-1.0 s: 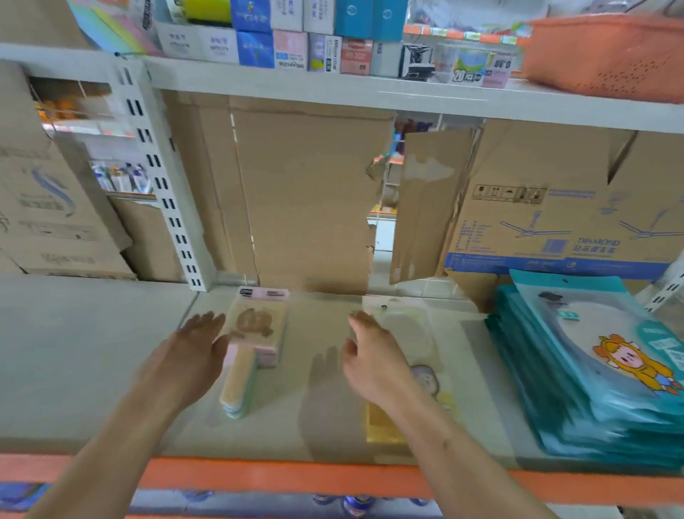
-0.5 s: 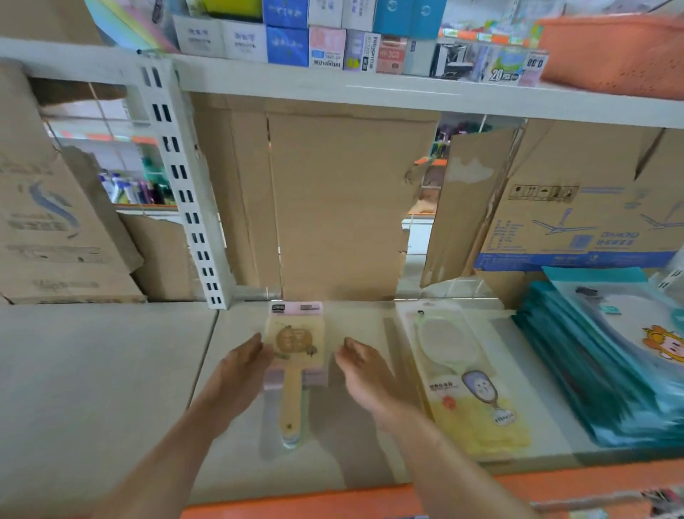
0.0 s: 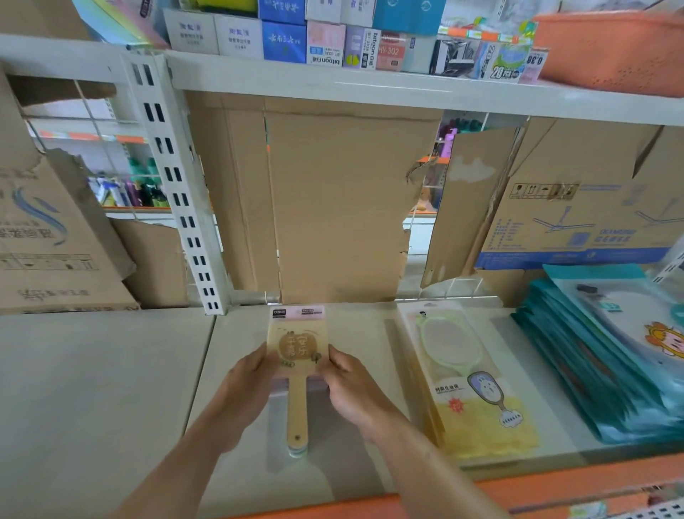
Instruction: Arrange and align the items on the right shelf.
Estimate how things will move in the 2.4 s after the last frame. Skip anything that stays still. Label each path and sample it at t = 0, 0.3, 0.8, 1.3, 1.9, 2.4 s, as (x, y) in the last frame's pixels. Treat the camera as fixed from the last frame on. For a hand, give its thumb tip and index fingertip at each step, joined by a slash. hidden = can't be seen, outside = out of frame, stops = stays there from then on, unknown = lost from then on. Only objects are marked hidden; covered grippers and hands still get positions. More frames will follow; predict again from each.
left hand: (278, 352)/(306, 348) (276, 355)/(301, 354) (271, 366)/(297, 360) (268, 333)/(288, 346) (274, 330)/(301, 340) (269, 329)/(263, 308)
right hand: (319, 357)/(300, 359) (318, 353)/(299, 355) (326, 366)/(306, 355) (329, 338)/(314, 357) (325, 337)/(311, 351) (411, 322)/(405, 327)

